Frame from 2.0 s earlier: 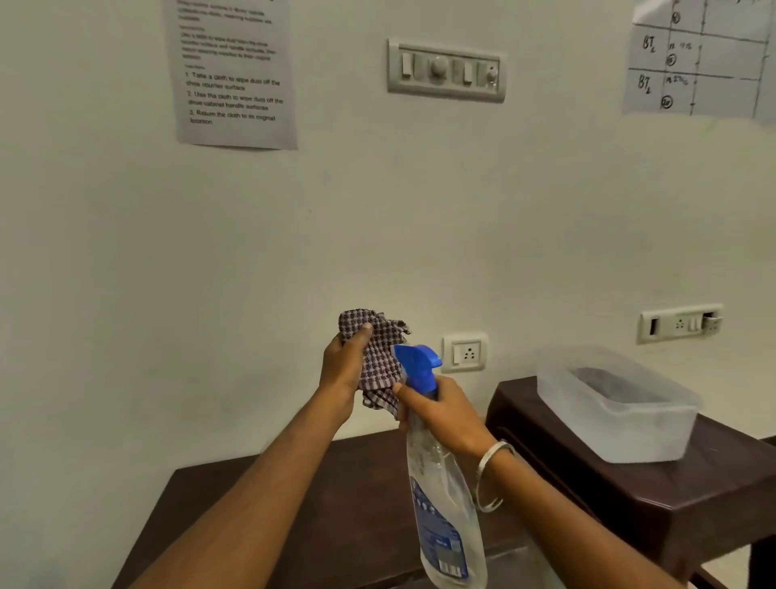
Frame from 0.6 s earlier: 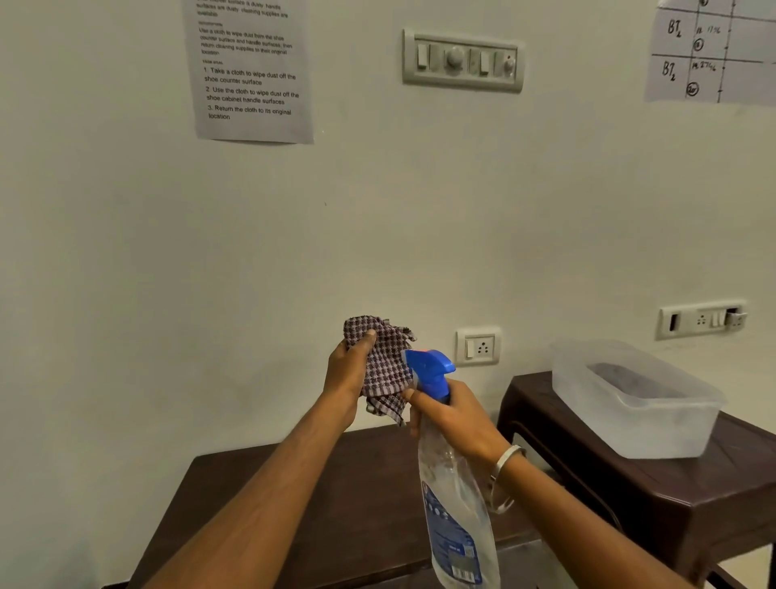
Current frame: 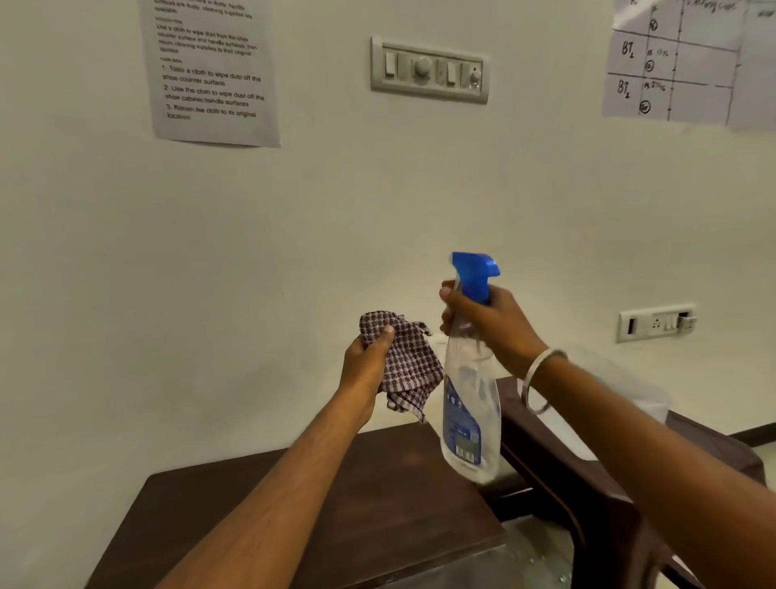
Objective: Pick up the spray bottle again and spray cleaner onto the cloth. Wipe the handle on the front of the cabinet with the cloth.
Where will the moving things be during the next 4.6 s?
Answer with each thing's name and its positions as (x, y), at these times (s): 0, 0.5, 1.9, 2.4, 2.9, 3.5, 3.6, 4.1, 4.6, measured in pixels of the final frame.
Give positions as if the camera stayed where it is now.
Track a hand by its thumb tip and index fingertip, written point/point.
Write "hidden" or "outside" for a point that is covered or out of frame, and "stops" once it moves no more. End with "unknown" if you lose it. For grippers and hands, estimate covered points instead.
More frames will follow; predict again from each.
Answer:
clear spray bottle with blue nozzle: (470, 370) (586, 286) (595, 348) stops
maroon and white checked cloth: (404, 362) (496, 332) (516, 376) (488, 396) (388, 464) (348, 568) (353, 588) outside outside
left hand: (389, 327)/(388, 333) (482, 298)/(482, 304) (503, 337)/(501, 345) (483, 353)/(485, 357) (390, 417)/(379, 414) (350, 524)/(356, 509) (355, 542)/(362, 524) (367, 578)/(365, 552) outside
right hand: (442, 292)/(443, 292) (572, 206)/(581, 201) (578, 291)/(671, 288) (487, 348)/(490, 328) (390, 432)/(391, 418) (388, 495)/(340, 515) (383, 517)/(345, 531) outside/(351, 579) outside

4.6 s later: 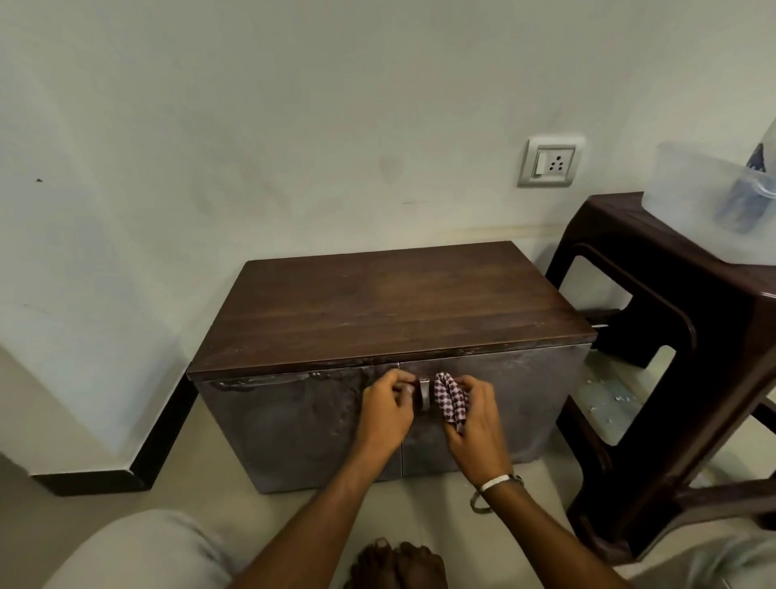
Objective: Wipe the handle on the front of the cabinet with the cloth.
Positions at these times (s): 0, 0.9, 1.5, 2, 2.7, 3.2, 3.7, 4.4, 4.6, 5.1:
maroon and white checked cloth: (450, 400) (432, 407) (428, 406) (428, 409) (430, 395) (429, 398) (448, 418) (436, 441) (432, 425) (417, 411)
left hand: (405, 389)/(415, 380) (397, 393)/(423, 392) (398, 393)/(419, 391) (400, 397)/(420, 394) (396, 396)/(417, 397) (396, 396)/(417, 396) (400, 404)/(420, 400) (410, 417)/(419, 396) (409, 412)/(420, 396) (404, 401)/(417, 396)
right hand: (444, 416)/(454, 380) (434, 440)/(432, 389) (430, 438)/(426, 388) (431, 440)/(426, 389) (432, 421)/(428, 377) (437, 426)/(426, 380) (443, 419)/(447, 388) (436, 426)/(435, 402) (416, 423)/(434, 403) (408, 425)/(421, 397)

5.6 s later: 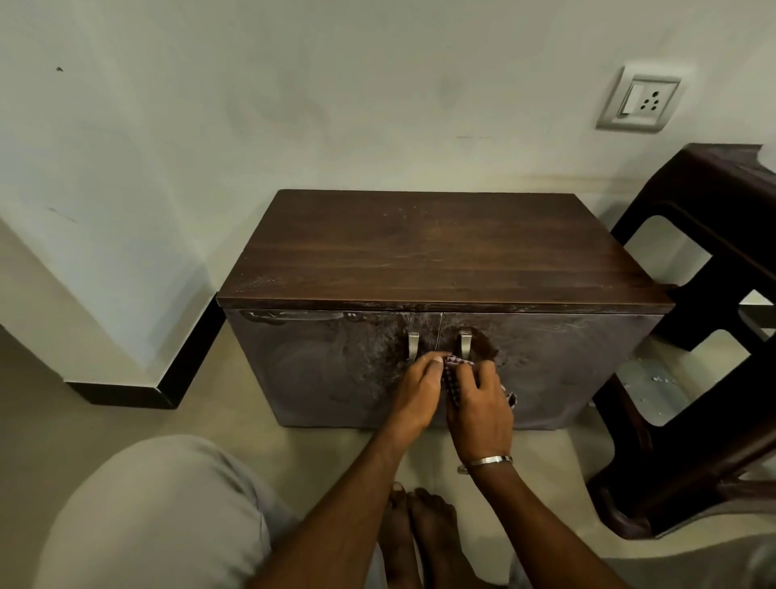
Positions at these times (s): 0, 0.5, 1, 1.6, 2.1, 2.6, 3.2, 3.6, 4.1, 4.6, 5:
maroon and white checked cloth: (455, 379) (456, 379) (463, 379) (467, 365) (411, 376) (399, 372) (398, 375) (402, 372) (405, 380) (406, 382) (406, 387)
left hand: (441, 357)/(456, 356) (446, 362)/(463, 371) (441, 361)/(457, 368) (457, 368)/(457, 359) (379, 359)/(389, 357) (366, 357)/(380, 356) (368, 361)/(375, 354) (385, 344)/(383, 351) (395, 346)/(401, 368) (400, 344)/(405, 368) (403, 347)/(410, 371)
right hand: (452, 396)/(457, 372) (453, 397)/(462, 376) (456, 376)/(469, 355) (475, 342)/(491, 335) (436, 357)/(437, 339) (412, 350)/(428, 343) (410, 345)/(423, 345) (415, 339)/(424, 341) (414, 341)/(423, 342) (414, 338)/(422, 341) (417, 345)/(421, 348)

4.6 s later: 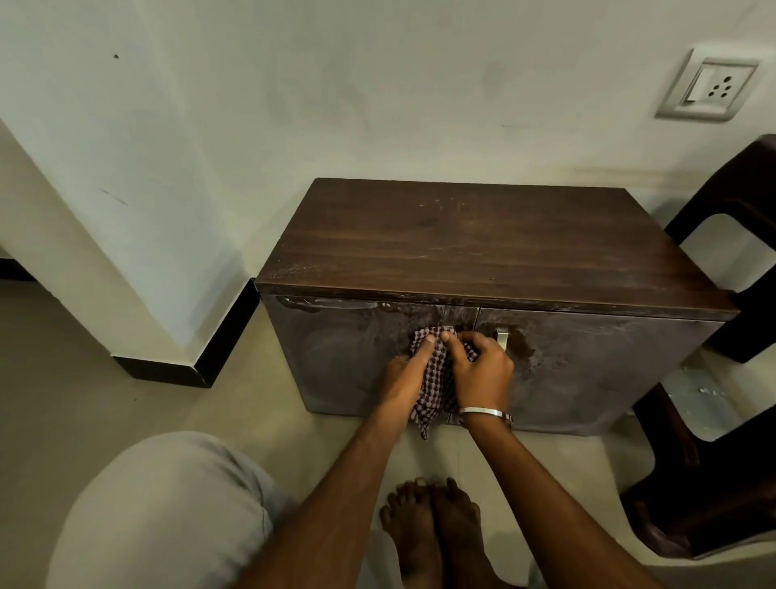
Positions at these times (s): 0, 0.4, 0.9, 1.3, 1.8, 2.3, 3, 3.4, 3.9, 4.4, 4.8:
maroon and white checked cloth: (436, 375) (437, 380) (439, 375) (438, 388) (435, 390) (435, 388) (433, 390) (432, 394) (437, 380) (439, 363) (454, 345)
left hand: (432, 336)/(435, 362) (435, 340)/(441, 365) (434, 336)/(441, 359) (429, 353)/(430, 373) (429, 352)/(429, 368) (428, 350)/(430, 369) (430, 352)/(423, 371) (427, 357)/(422, 369) (432, 346)/(432, 356) (434, 327)/(436, 340) (446, 311)/(449, 317)
right hand: (447, 331)/(455, 335) (450, 338)/(454, 342) (448, 329)/(455, 334) (442, 354)/(451, 353) (444, 357)/(453, 353) (446, 359)/(452, 354) (444, 361)/(453, 360) (444, 359)/(452, 360) (445, 349)/(455, 352) (449, 322)/(458, 328) (465, 308)/(482, 304)

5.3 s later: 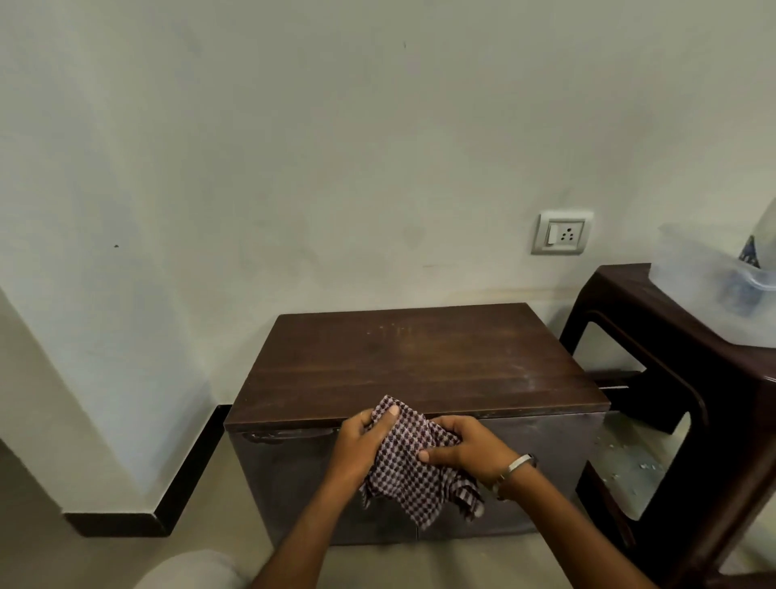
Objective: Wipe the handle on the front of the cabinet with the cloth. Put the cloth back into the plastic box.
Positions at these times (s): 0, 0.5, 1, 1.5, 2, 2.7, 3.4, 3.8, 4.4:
clear spray bottle with blue nozzle: (765, 239) (765, 239) (765, 239) (765, 239) (765, 239) (765, 239) (765, 239) (765, 239) outside
maroon and white checked cloth: (413, 463) (442, 411) (449, 374) (499, 318) (622, 230) (694, 212) (700, 179) outside outside
left hand: (397, 410)/(401, 418) (426, 387)/(427, 387) (447, 353)/(414, 327) (491, 299)/(458, 273) (597, 226)/(581, 211) (672, 240)/(666, 203) (658, 185)/(660, 198) outside/(761, 182) outside
right hand: (417, 452)/(414, 432) (461, 390)/(449, 375) (467, 337)/(457, 337) (511, 308)/(521, 288) (641, 219)/(662, 209) (713, 210)/(753, 218) (708, 169)/(742, 157) outside outside

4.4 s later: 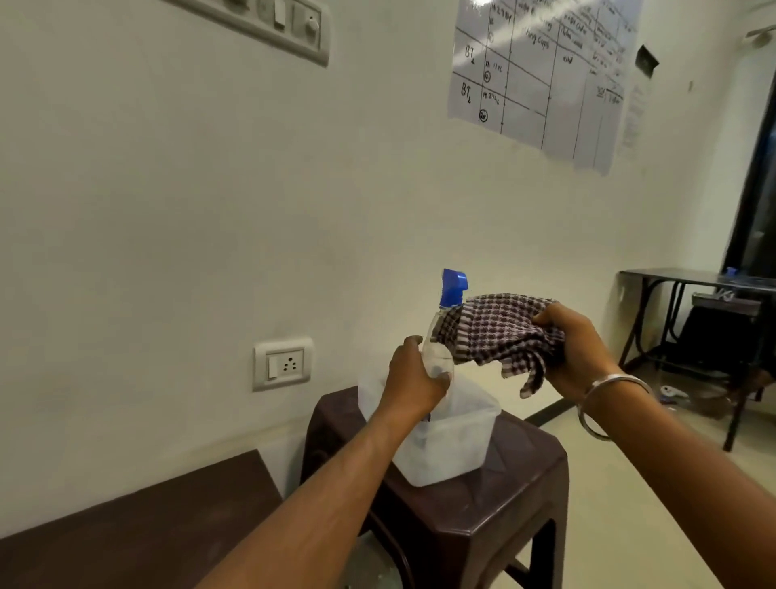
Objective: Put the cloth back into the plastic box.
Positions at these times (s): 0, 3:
maroon and white checked cloth: (500, 334) (422, 394)
right hand: (534, 317)/(517, 307) (497, 373)/(495, 365)

